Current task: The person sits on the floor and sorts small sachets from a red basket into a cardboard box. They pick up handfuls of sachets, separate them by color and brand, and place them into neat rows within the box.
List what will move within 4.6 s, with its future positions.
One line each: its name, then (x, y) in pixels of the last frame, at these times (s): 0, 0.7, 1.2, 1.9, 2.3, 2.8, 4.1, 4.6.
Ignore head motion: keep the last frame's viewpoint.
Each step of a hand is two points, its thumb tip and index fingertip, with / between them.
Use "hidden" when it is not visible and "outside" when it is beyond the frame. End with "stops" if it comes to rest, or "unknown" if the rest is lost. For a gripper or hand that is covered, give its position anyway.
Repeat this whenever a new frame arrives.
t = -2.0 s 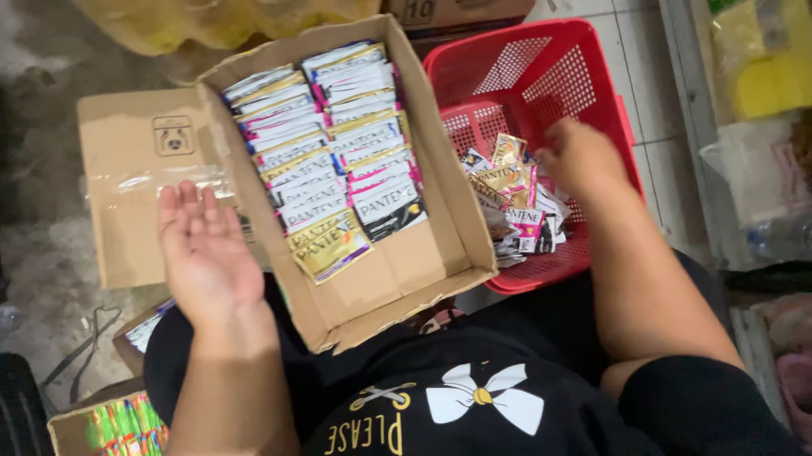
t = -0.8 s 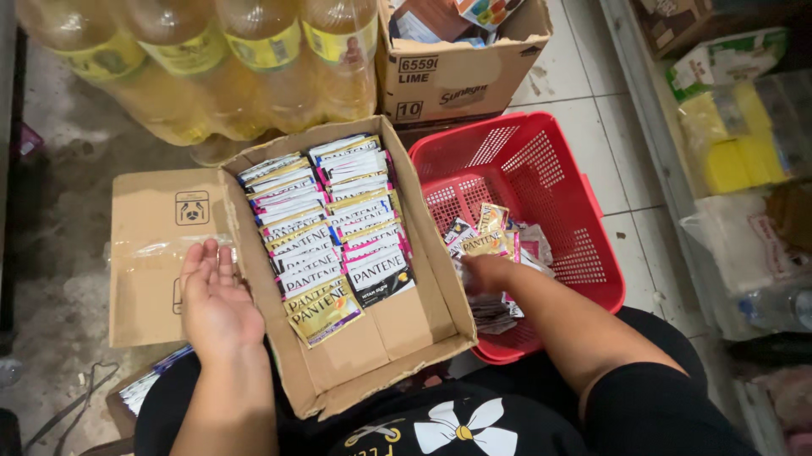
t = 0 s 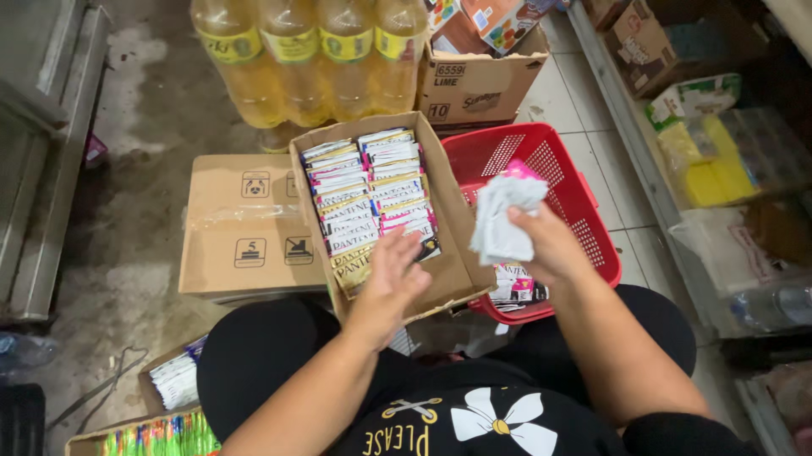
handful of sachets: (507, 215) (413, 271) (399, 254) (400, 262) (363, 251) (354, 247) (349, 248) (327, 242)
black Pantene sachet: hidden hidden hidden (456, 247) (471, 228) (429, 257) (425, 239) (428, 243)
left hand: (422, 276)/(403, 230) (417, 276)/(424, 254) (405, 263)/(404, 239) (404, 265)/(409, 244) (366, 251)/(373, 232) (358, 247)/(362, 229) (352, 248)/(356, 231) (329, 241)/(334, 224)
right hand: (511, 212)/(501, 194) (425, 266)/(436, 228) (429, 273)/(439, 253) (474, 244)/(468, 231) (506, 235)/(491, 224) (450, 250)/(446, 245) (433, 274)/(411, 244) (430, 280)/(406, 249)

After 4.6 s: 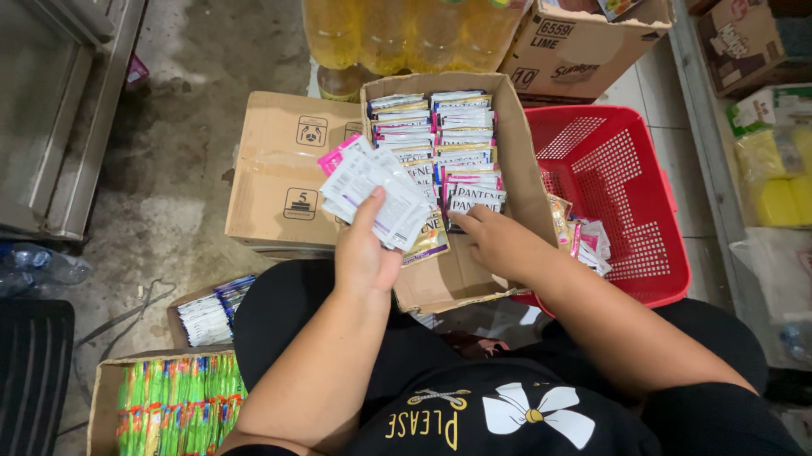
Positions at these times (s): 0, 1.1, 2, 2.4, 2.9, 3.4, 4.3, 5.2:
handful of sachets: (374, 194) (408, 201) (453, 212) (440, 214) (449, 220) (432, 220) (386, 206) (389, 214)
black Pantene sachet: (477, 210) hidden hidden (468, 193) stops
gold Pantene sachet: hidden hidden hidden hidden (469, 233) (473, 200) (466, 222) (474, 224)
left hand: (378, 193)/(383, 176) (409, 203)/(414, 187) (461, 246)/(437, 178) (451, 225)/(447, 187) (454, 227)/(460, 199) (434, 222)/(442, 198) (383, 203)/(386, 181) (385, 210)/(388, 185)
right hand: (473, 250)/(452, 213) (456, 241)/(444, 211) (484, 225)/(477, 197) (467, 239)/(472, 213) (499, 216)/(501, 208) (509, 227)/(511, 219) (483, 238)/(489, 236) (496, 223)/(490, 216)

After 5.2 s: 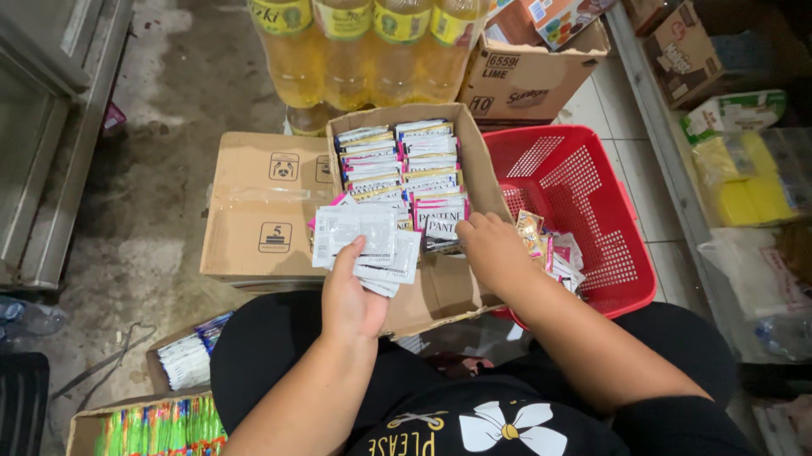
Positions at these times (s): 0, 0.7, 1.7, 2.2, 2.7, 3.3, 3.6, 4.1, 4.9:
handful of sachets: (364, 244) (364, 244) (370, 245) (370, 245) (368, 242) (369, 242) (372, 244) (374, 242) (418, 260)
gold Pantene sachet: (450, 247) (440, 229) (446, 239) (442, 240) (443, 237) (447, 225) stops
left hand: (360, 241)/(362, 216) (359, 241)/(366, 217) (363, 242)/(373, 217) (363, 241)/(374, 218) (360, 240)/(372, 216) (361, 241)/(372, 218) (363, 240)/(375, 218) (366, 237)/(377, 218) (413, 260)/(423, 233)
right hand: (471, 245)/(466, 238) (465, 235)/(458, 221) (455, 268)/(459, 237) (456, 254)/(452, 239) (467, 242)/(453, 238) (459, 263)/(442, 235) (462, 270)/(439, 238) (460, 266)/(440, 242) (464, 266)/(439, 249)

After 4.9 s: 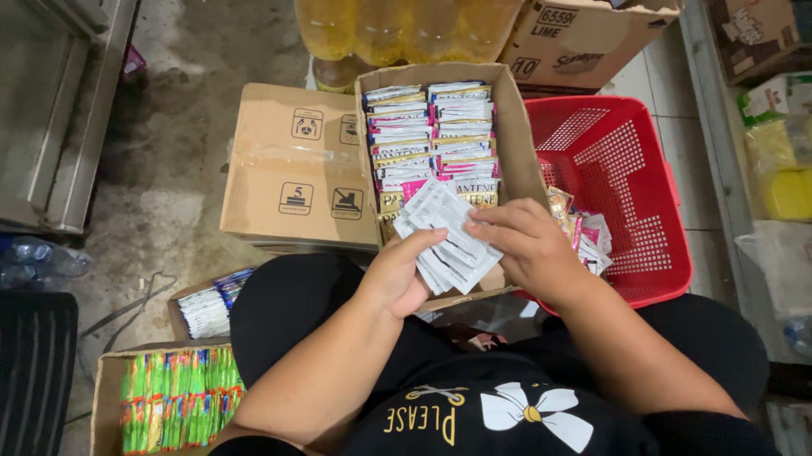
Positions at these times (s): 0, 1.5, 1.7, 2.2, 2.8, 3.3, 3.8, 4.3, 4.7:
handful of sachets: (444, 236) (409, 203) (410, 204) (411, 204) (415, 209) (416, 214) (430, 224) (428, 224) (344, 184)
black Pantene sachet: hidden (482, 203) (479, 217) (475, 239) (480, 203) (483, 206) (486, 230) (479, 201) (442, 224)
left hand: (439, 236)/(451, 208) (405, 218)/(413, 189) (407, 219)/(413, 188) (408, 220)/(415, 190) (410, 220)/(417, 189) (412, 226)/(419, 195) (433, 234)/(437, 201) (437, 239)/(440, 193) (355, 196)/(338, 147)
right hand: (493, 246)/(469, 226) (489, 234)/(485, 209) (488, 244)/(482, 216) (480, 258)/(466, 233) (477, 253)/(474, 232) (476, 240)/(466, 219) (487, 201)/(484, 189) (492, 200)/(486, 193) (464, 211)/(452, 207)

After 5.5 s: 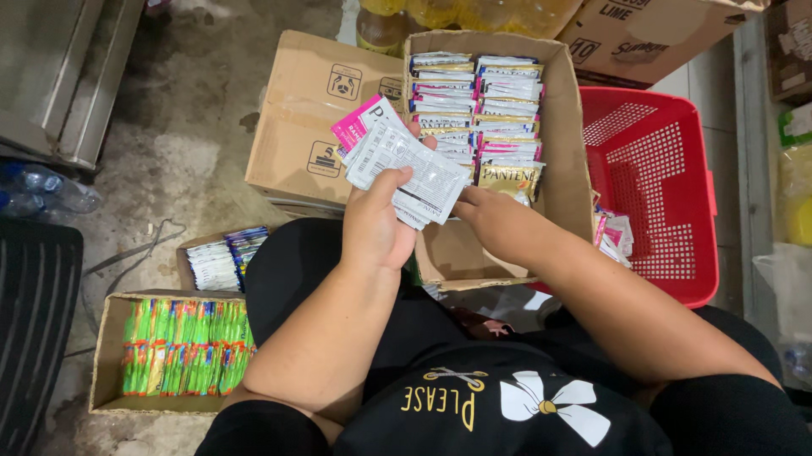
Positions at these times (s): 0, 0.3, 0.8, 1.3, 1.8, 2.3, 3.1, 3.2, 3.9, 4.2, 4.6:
handful of sachets: (401, 162) (402, 163) (411, 171) (442, 185) (440, 196) (416, 184) (397, 176) (399, 177) (427, 182) (438, 186) (434, 189)
black Pantene sachet: (483, 219) (486, 223) (507, 185) (505, 190) (499, 194) (491, 200) hidden hidden hidden hidden hidden
black Pantene sachet: hidden hidden hidden hidden (487, 213) (530, 182) (465, 199) (465, 201) (490, 195) (493, 196) (496, 197)
blue Pantene sachet: hidden hidden hidden hidden hidden hidden hidden hidden hidden (467, 205) (545, 173)
left hand: (406, 175)/(402, 123) (409, 177)/(403, 124) (415, 184)/(413, 133) (425, 187)/(445, 150) (448, 199)/(458, 175) (408, 177)/(422, 143) (383, 175)/(395, 132) (384, 174)/(400, 131) (417, 179)/(435, 148) (448, 186)/(459, 166) (435, 181)/(453, 157)
right hand: (473, 217)/(450, 205) (501, 225)/(465, 211) (527, 244)/(498, 209) (516, 240)/(499, 216) (509, 239)/(515, 187) (538, 209)/(561, 183) (461, 229)/(454, 200) (462, 233)/(456, 206) (479, 209)/(474, 184) (506, 216)/(483, 193) (566, 172)/(568, 158)

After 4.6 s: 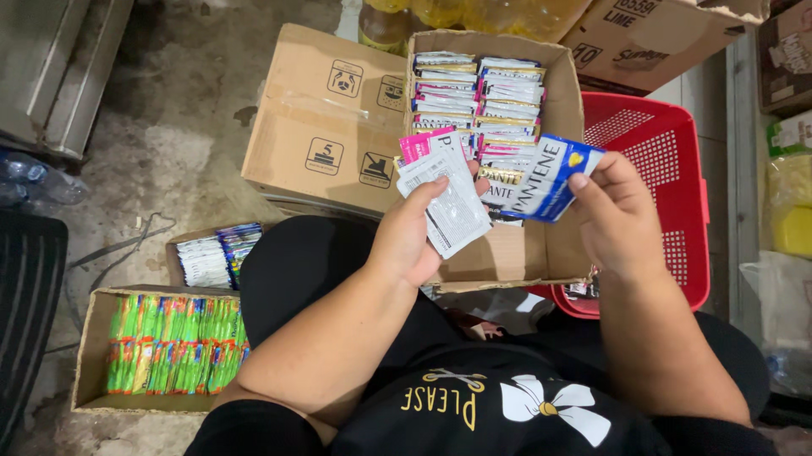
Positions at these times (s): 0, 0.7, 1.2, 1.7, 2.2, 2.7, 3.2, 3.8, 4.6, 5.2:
handful of sachets: (441, 190) (444, 192) (444, 195) (443, 195) (445, 196) (448, 199) (447, 199) (461, 205) (461, 202) (435, 177)
blue Pantene sachet: (553, 179) (541, 191) (503, 196) (500, 208) (509, 189) (503, 189) (505, 190) (515, 210) (515, 210) hidden
black Pantene sachet: hidden hidden hidden hidden hidden hidden hidden (475, 233) (558, 183) (502, 204)
left hand: (443, 182)/(461, 159) (447, 186)/(464, 161) (447, 189)/(463, 160) (449, 190)/(462, 161) (449, 190)/(465, 163) (445, 187)/(468, 168) (446, 189)/(467, 170) (466, 200)/(474, 178) (465, 198)/(482, 179) (436, 175)/(452, 151)
right hand: (575, 178)/(577, 164) (541, 190)/(540, 178) (514, 226)/(510, 217) (501, 235)/(502, 226) (502, 225)/(500, 202) (496, 232)/(489, 208) (494, 229)/(488, 203) (511, 236)/(488, 223) (570, 202)/(616, 152) (508, 228)/(506, 201)

